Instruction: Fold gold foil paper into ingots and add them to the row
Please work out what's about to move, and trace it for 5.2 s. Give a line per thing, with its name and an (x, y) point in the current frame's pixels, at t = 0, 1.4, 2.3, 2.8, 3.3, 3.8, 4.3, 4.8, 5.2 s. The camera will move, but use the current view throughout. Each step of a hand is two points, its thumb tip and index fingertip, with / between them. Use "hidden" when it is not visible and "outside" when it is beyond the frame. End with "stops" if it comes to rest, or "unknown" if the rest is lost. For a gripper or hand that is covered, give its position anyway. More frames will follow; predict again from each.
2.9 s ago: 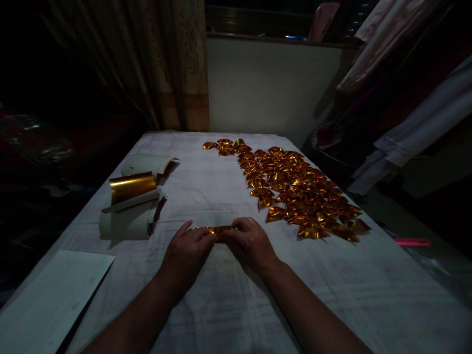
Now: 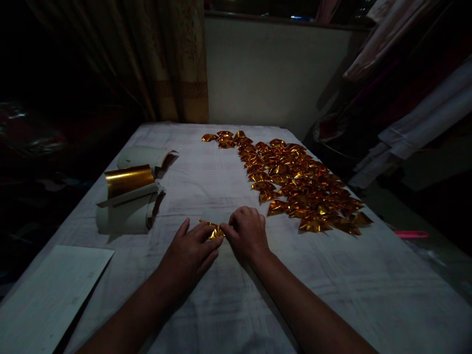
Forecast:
left hand: (212, 249)/(224, 241) (207, 234)/(206, 224) (210, 235)/(210, 236) (208, 229)/(208, 228) (204, 229)/(205, 225) (204, 230)/(201, 231) (221, 245)/(228, 227) (204, 256)/(209, 231) (202, 252)/(209, 231)
right hand: (223, 223)/(230, 226) (216, 244)/(219, 235) (226, 234)/(224, 234) (231, 229)/(230, 231) (230, 228)/(230, 231) (211, 252)/(210, 226) (224, 251)/(227, 224) (223, 251)/(226, 224) (216, 248)/(216, 224)

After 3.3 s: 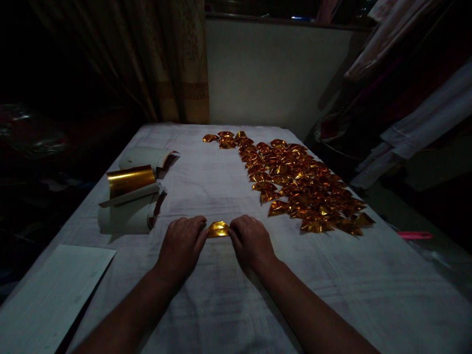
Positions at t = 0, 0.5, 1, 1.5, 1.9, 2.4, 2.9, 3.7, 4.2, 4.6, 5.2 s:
gold foil paper piece: (218, 229) (212, 231) (224, 227) (220, 229) (214, 230) (216, 231) (224, 245) (218, 236) stops
left hand: (205, 229)/(207, 225) (205, 230)/(203, 231) (223, 245)/(229, 227) (205, 256)/(211, 231) (203, 252)/(210, 231) (209, 237)/(209, 228) (220, 243)/(223, 241) (206, 252)/(214, 224) (212, 247)/(217, 234) (215, 249)/(217, 235) (215, 249)/(218, 236)
right hand: (231, 228)/(231, 231) (212, 252)/(211, 226) (225, 251)/(228, 224) (224, 251)/(228, 224) (217, 248)/(217, 224) (238, 243)/(236, 222) (245, 241)/(237, 222) (232, 246)/(222, 229) (224, 254)/(223, 253) (220, 246)/(222, 247) (220, 246)/(223, 246)

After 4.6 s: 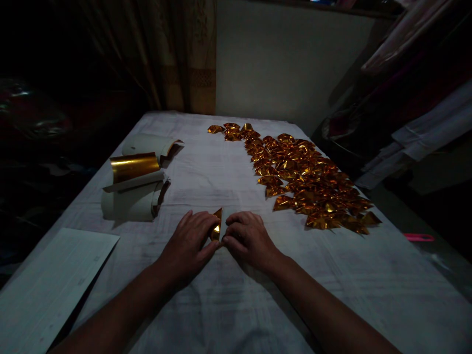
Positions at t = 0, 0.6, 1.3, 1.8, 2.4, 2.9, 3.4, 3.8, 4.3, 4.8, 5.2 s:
gold foil paper piece: (220, 226) (219, 228) (219, 227) (220, 227) (221, 225) (221, 226) (222, 227) (224, 227) (227, 224) (232, 226) (227, 221)
left hand: (218, 241)/(220, 226) (219, 240)/(221, 228) (217, 243)/(221, 226) (216, 243)/(221, 228) (214, 242)/(220, 225) (212, 243)/(221, 225) (211, 245)/(221, 227) (206, 241)/(221, 221) (208, 228)/(211, 224) (218, 236)/(221, 228) (213, 229)/(217, 218)
right hand: (223, 238)/(225, 238) (223, 238)/(226, 238) (224, 237)/(226, 237) (228, 232)/(230, 227) (224, 237)/(229, 225) (230, 232)/(230, 222) (236, 223)/(231, 210) (244, 221)/(232, 210) (250, 225)/(235, 209) (248, 231)/(238, 211) (238, 233)/(239, 231)

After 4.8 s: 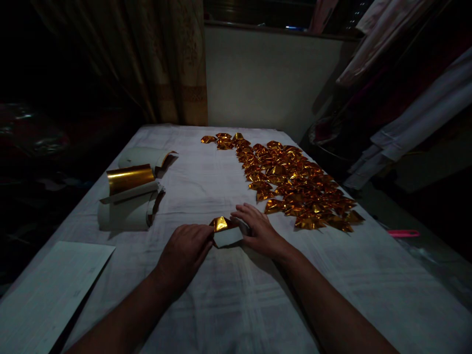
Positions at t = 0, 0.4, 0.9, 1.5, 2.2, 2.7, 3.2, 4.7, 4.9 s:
left hand: (211, 241)/(214, 233) (206, 234)/(210, 224) (208, 237)/(214, 225) (208, 239)/(214, 231) (217, 248)/(222, 242) (217, 248)/(228, 239) stops
right hand: (241, 235)/(230, 216) (231, 237)/(231, 236) (244, 225)/(236, 217) (242, 232)/(229, 224) (228, 239)/(225, 236) (233, 234)/(228, 231) (233, 231)/(232, 227) (228, 234)/(232, 228) (227, 233)/(230, 228)

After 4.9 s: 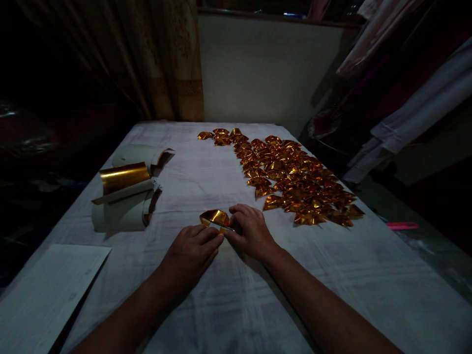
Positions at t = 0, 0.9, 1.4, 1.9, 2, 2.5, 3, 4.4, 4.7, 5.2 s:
gold foil paper piece: (218, 223) (214, 224) (218, 223) (218, 215) (218, 215) (220, 216) (221, 214) (221, 213) (220, 214) (216, 215)
left hand: (215, 247)/(225, 238) (200, 236)/(205, 231) (198, 233)/(206, 226) (197, 232)/(208, 224) (197, 232)/(208, 223) (208, 228)/(213, 218) (209, 222)/(212, 221) (210, 216)/(205, 223) stops
right hand: (226, 231)/(229, 225) (224, 236)/(226, 228) (227, 234)/(228, 232) (228, 232)/(222, 229) (227, 233)/(222, 230) (232, 230)/(221, 221) (230, 229)/(221, 220) (232, 213)/(231, 213) (234, 212)/(230, 208) (216, 228)/(212, 210)

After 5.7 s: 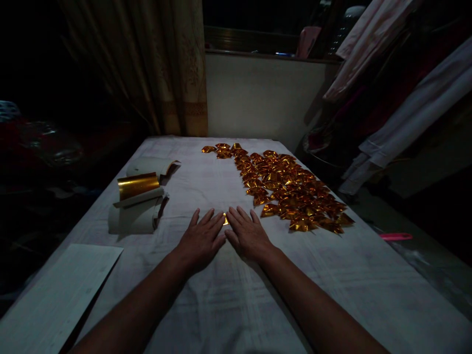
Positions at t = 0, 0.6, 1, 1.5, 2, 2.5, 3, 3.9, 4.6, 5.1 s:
gold foil paper piece: (225, 218) (222, 218) (223, 218) (223, 229) stops
left hand: (225, 235)/(228, 219) (213, 225)/(215, 222) (211, 220)/(212, 222) (214, 225)/(212, 221) (213, 224)/(211, 226) (212, 227)/(206, 221) (214, 227)/(211, 225) (212, 227)/(209, 229) (212, 224)/(213, 221) (210, 225)/(209, 226)
right hand: (226, 232)/(225, 214) (227, 231)/(225, 215) (231, 225)/(226, 217) (233, 222)/(233, 220) (229, 245)/(229, 223) (230, 244)/(230, 223) (225, 247)/(225, 223) (235, 220)/(231, 217) (236, 226)/(229, 222) (236, 227)/(230, 222)

